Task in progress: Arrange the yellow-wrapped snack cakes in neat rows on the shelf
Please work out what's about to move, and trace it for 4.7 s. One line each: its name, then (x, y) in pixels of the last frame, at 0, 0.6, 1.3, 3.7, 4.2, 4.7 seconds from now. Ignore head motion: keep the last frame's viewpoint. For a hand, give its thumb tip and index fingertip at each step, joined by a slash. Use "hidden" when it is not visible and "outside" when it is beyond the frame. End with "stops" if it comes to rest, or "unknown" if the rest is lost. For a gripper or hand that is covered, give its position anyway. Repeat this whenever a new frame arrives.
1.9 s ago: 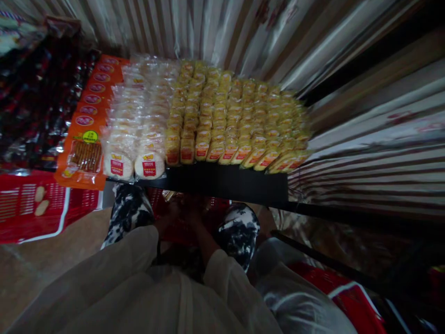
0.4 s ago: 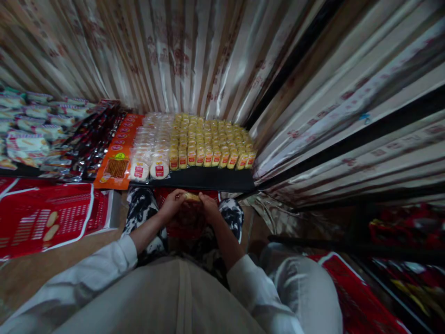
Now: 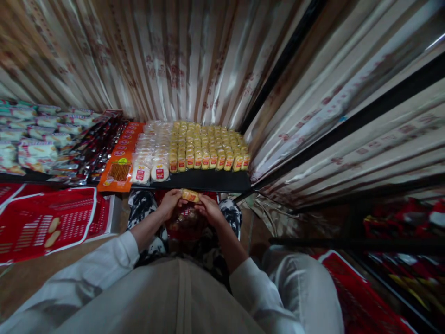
yellow-wrapped snack cake: (190, 196) (196, 193) (216, 169) (214, 165) stops
left hand: (183, 193)/(184, 193) (193, 191)/(193, 185) (216, 170)/(218, 164) unknown
right hand: (199, 195)/(197, 197) (205, 196)/(207, 192) (221, 183)/(219, 172) (175, 208)/(176, 208) unknown

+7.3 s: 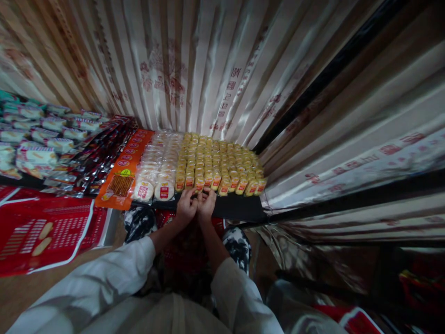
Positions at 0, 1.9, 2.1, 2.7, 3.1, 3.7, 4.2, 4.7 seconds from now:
yellow-wrapped snack cake: hidden hidden hidden (193, 230) (196, 228) (209, 213) (211, 195) (209, 187)
right hand: (201, 193)/(203, 190) (188, 229)/(190, 229) (193, 230)/(191, 232) (204, 228)/(201, 227) (205, 233)/(204, 228) (208, 223)/(212, 212) (210, 200)/(212, 194) (211, 194)/(215, 188)

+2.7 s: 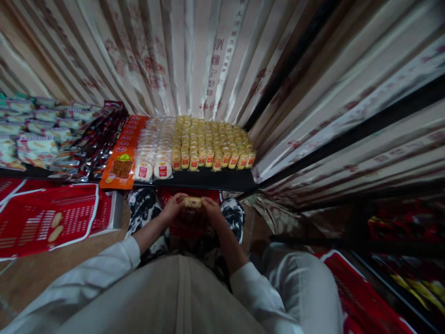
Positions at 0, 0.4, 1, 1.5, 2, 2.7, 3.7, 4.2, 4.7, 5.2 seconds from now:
yellow-wrapped snack cake: (193, 201) (195, 197) (206, 185) (207, 170) (204, 163) stops
left hand: (187, 203)/(188, 198) (192, 197)/(193, 191) (204, 186)/(208, 179) (200, 177)/(203, 170) stops
right hand: (202, 199)/(200, 199) (203, 200)/(202, 197) (206, 193)/(208, 185) (206, 174)/(208, 170) (207, 169)/(209, 164) (207, 172)/(203, 166) unknown

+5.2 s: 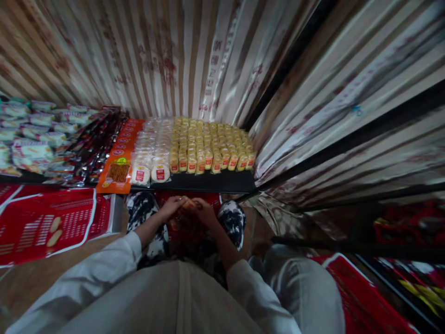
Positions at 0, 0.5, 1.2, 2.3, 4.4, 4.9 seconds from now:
yellow-wrapped snack cake: (188, 202) (198, 195) (212, 167) (210, 164) (201, 158) (201, 158)
left hand: (188, 198)/(187, 204) (195, 196)/(199, 189) (203, 177)/(206, 168) (203, 175)/(206, 170) unknown
right hand: (192, 208)/(190, 202) (200, 200)/(202, 192) (211, 174)/(217, 169) (213, 174)/(209, 168) unknown

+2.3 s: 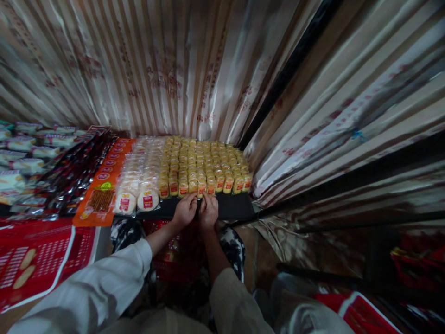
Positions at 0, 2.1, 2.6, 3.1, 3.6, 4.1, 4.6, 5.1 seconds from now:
yellow-wrapped snack cake: (202, 188) (192, 182) stops
yellow-wrapped snack cake: hidden hidden hidden (169, 239) (172, 240) (171, 241) (181, 232) (203, 226)

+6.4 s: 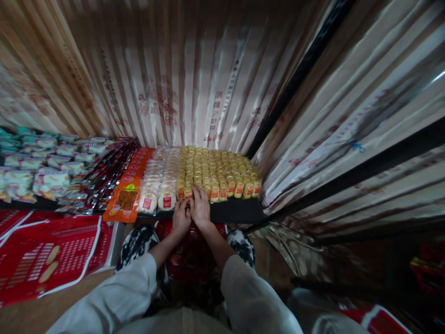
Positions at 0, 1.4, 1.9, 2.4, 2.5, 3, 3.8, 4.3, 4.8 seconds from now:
yellow-wrapped snack cake: hidden hidden hidden hidden hidden (201, 233) (231, 218) (243, 199) (239, 195)

